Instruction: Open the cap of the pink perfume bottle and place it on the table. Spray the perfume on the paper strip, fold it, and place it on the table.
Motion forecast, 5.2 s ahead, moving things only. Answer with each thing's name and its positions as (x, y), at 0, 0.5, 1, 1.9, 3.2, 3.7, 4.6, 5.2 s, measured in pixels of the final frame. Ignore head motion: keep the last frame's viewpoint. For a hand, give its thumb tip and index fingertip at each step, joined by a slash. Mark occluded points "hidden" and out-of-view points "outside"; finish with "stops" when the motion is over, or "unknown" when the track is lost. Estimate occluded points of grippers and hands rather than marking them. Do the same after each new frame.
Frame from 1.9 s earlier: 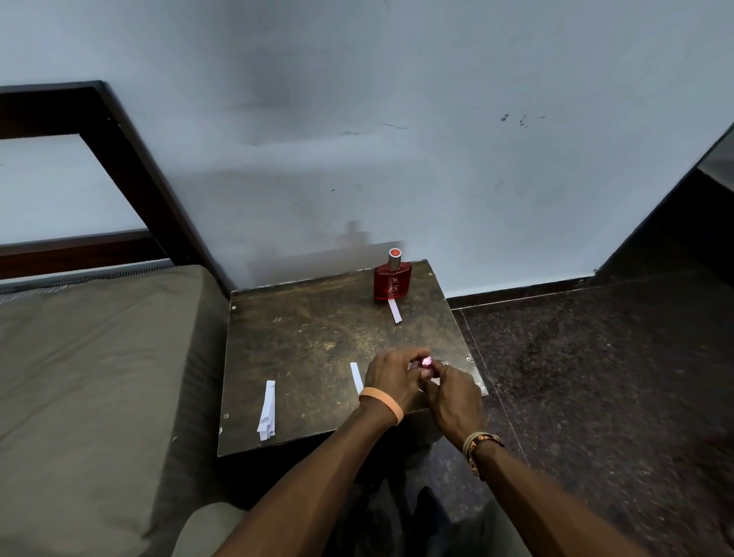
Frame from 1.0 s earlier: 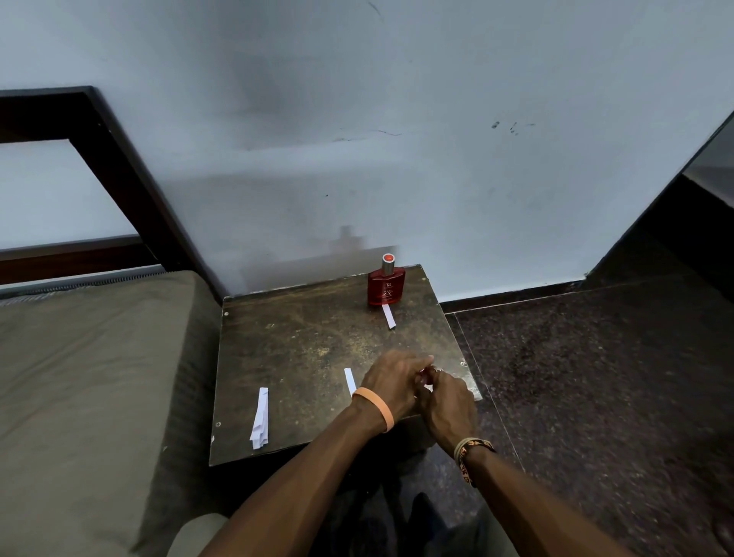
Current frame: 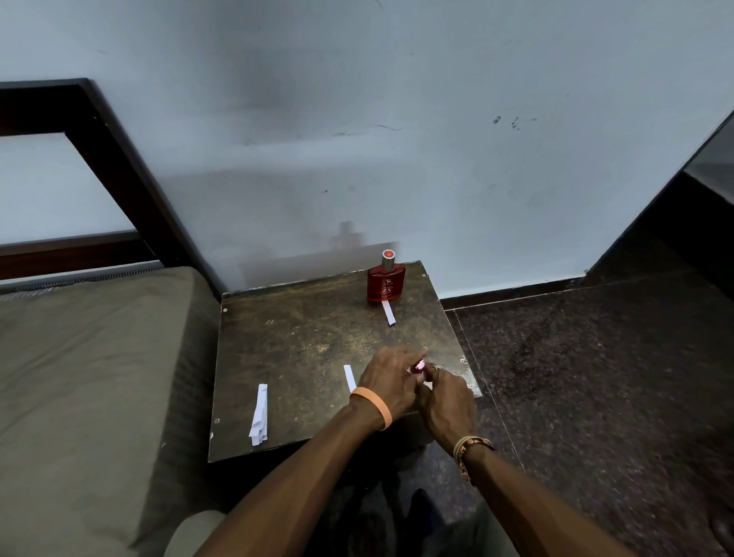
pink glass perfume bottle: (422, 381) (420, 380) (410, 379) (410, 379) (410, 379) (410, 379) (410, 379) (410, 358)
small shiny pink cap: (419, 366) (422, 358) (400, 350) (243, 355) (237, 370) stops
white paper strip: (350, 379) (350, 379) (350, 379) (350, 379) (353, 386) (356, 395) (372, 365) (354, 342)
left hand: (422, 372)/(424, 345) (420, 364)/(426, 346) (405, 364)/(399, 336) (246, 363)/(246, 348) (350, 367)/(346, 372) (349, 373)/(351, 370) (367, 344)/(362, 346) (344, 319)/(342, 318)
right hand: (422, 376)/(418, 379) (416, 379)/(420, 373) (407, 369)/(403, 340) (251, 365)/(232, 353) (353, 389)/(355, 382) (352, 381)/(360, 367) (398, 390)/(427, 342) (400, 353)/(401, 329)

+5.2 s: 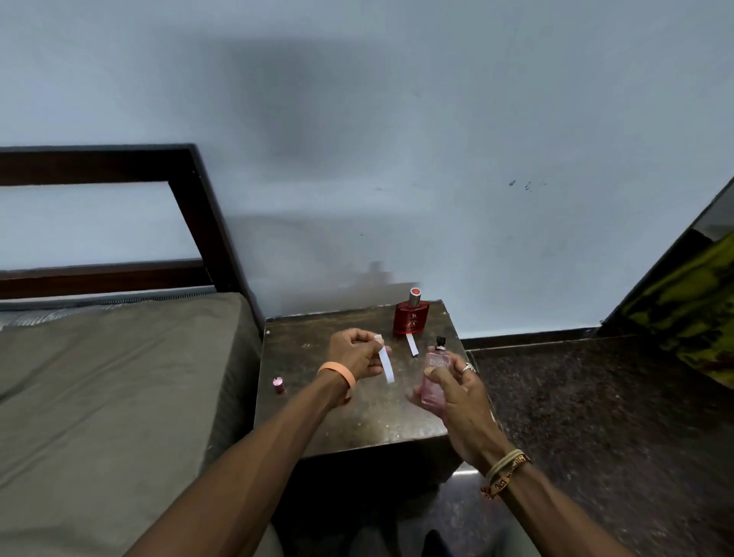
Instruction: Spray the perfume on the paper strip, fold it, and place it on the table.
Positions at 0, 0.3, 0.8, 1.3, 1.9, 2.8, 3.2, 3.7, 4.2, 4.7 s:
pink glass perfume bottle: (436, 378) (445, 381) (436, 383) (435, 398) (417, 392) (421, 399) (424, 404) (435, 397) (430, 404) (429, 408)
white paper strip: (387, 363) (391, 354) (404, 366) (402, 390) (395, 403) (391, 427) (407, 426) (421, 408) (416, 413) (408, 406)
left hand: (380, 342)/(378, 341) (386, 323)/(383, 320) (394, 322)/(390, 316) (391, 342)/(387, 335) (390, 354)/(388, 347) (389, 382)/(388, 377) (406, 396)/(407, 393) (425, 393)/(424, 390) (419, 398)/(418, 394) (410, 388)/(408, 386)
right hand: (427, 373)/(428, 354) (438, 372)/(438, 322) (422, 393)/(412, 330) (418, 406)/(412, 353) (401, 390)/(399, 353) (407, 398)/(409, 378) (407, 407)/(411, 397) (424, 398)/(424, 387) (422, 405)/(421, 394) (427, 402)/(431, 375)

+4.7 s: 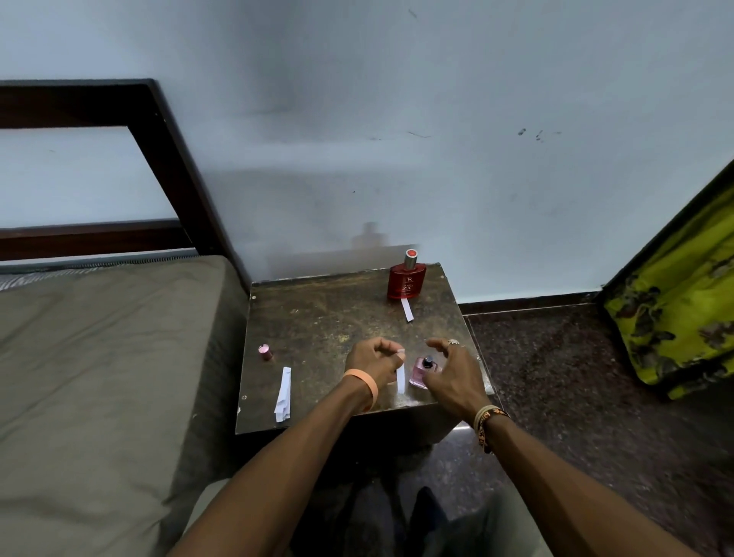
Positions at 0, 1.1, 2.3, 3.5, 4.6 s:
white paper strip: (400, 376) (329, 356) (373, 410) (341, 376) (320, 316)
left hand: (404, 356)/(402, 354) (291, 331)/(292, 327) (319, 329)/(321, 323) (317, 349)/(320, 343) (309, 310)/(311, 306)
right hand: (421, 371)/(426, 343) (352, 325)/(350, 342) (371, 357)/(378, 376) (353, 334)/(351, 349) (323, 297)/(325, 306)

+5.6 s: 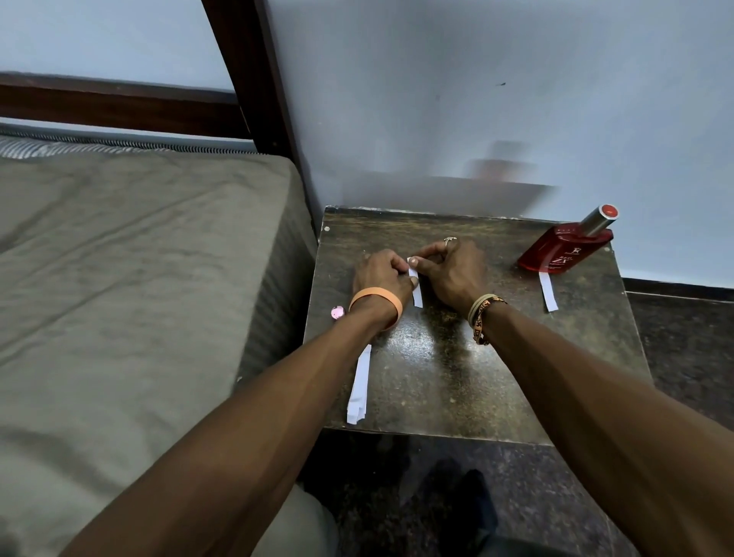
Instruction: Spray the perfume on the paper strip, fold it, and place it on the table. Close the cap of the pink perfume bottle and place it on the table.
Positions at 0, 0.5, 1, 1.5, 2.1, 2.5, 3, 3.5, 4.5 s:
small shiny pink cap: (337, 312) (337, 312) (337, 312) (337, 312) (338, 315) (337, 312) (462, 305) (622, 380) (596, 390)
left hand: (416, 277)/(410, 272) (411, 277)/(409, 268) (411, 276)/(409, 267) (412, 275)/(408, 264) (328, 300)/(331, 285) (335, 336)/(337, 309) (470, 332)/(475, 302) (642, 415)/(668, 390) (616, 422)/(638, 401)
right hand: (407, 259)/(412, 262) (417, 260)/(415, 262) (418, 259)/(415, 259) (422, 254)/(421, 252) (420, 295)/(410, 282) (357, 339)/(332, 318) (496, 335)/(471, 291) (682, 429)/(653, 375) (593, 426)/(593, 402)

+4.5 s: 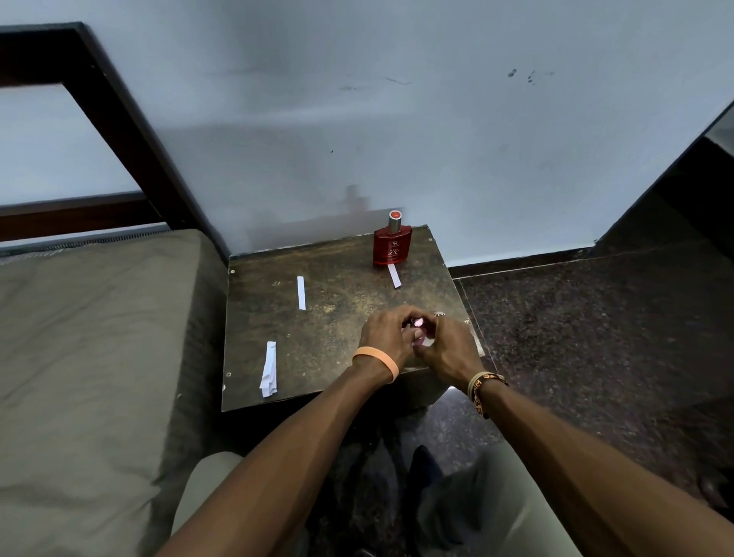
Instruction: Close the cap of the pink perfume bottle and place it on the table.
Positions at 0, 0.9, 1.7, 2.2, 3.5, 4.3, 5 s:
pink glass perfume bottle: (419, 341) (377, 336) (358, 363) (359, 359) (389, 362) (387, 359) (377, 351)
small shiny pink cap: (417, 324) (378, 292) (347, 307) (346, 304) (380, 317) (378, 308) (370, 322)
left hand: (417, 334)/(425, 318) (396, 319)/(387, 292) (357, 340)/(345, 311) (359, 338)/(344, 302) (403, 352)/(383, 314) (393, 343)/(381, 307) (386, 338)/(377, 315)
right hand: (411, 343)/(412, 330) (374, 331)/(370, 325) (342, 359)/(349, 352) (343, 353)/(348, 347) (376, 359)/(384, 355) (377, 351)/(381, 353) (367, 348)/(370, 345)

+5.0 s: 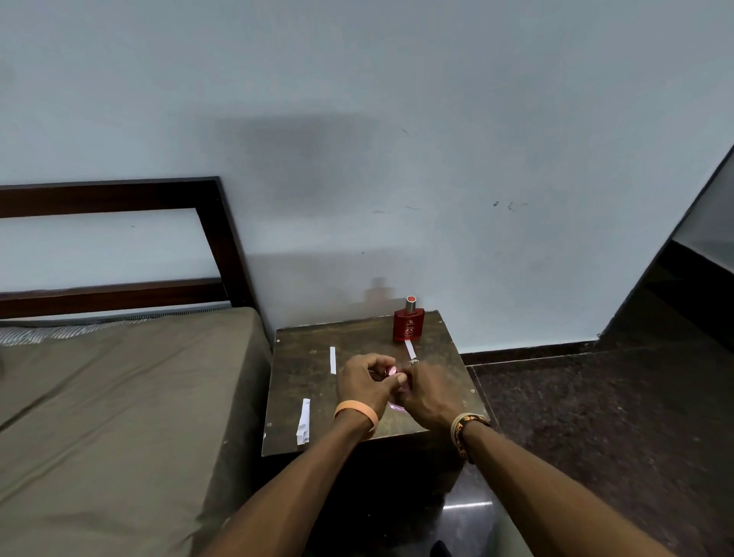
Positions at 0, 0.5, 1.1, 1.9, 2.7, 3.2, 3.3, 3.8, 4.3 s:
pink glass perfume bottle: (397, 399) (387, 399) (379, 397) (383, 396) stops
small shiny pink cap: (392, 372) (384, 379) (376, 378) (379, 378) (386, 379) stops
left hand: (405, 380)/(398, 362) (389, 390)/(392, 370) (383, 383)/(383, 368) (386, 384)/(387, 372) (392, 383)/(391, 373) stops
right hand: (390, 391)/(392, 389) (383, 393)/(384, 393) (380, 386)/(377, 387) (382, 388)/(375, 387) (386, 385)/(390, 394) (386, 387)/(388, 393) (385, 386)/(390, 397) stops

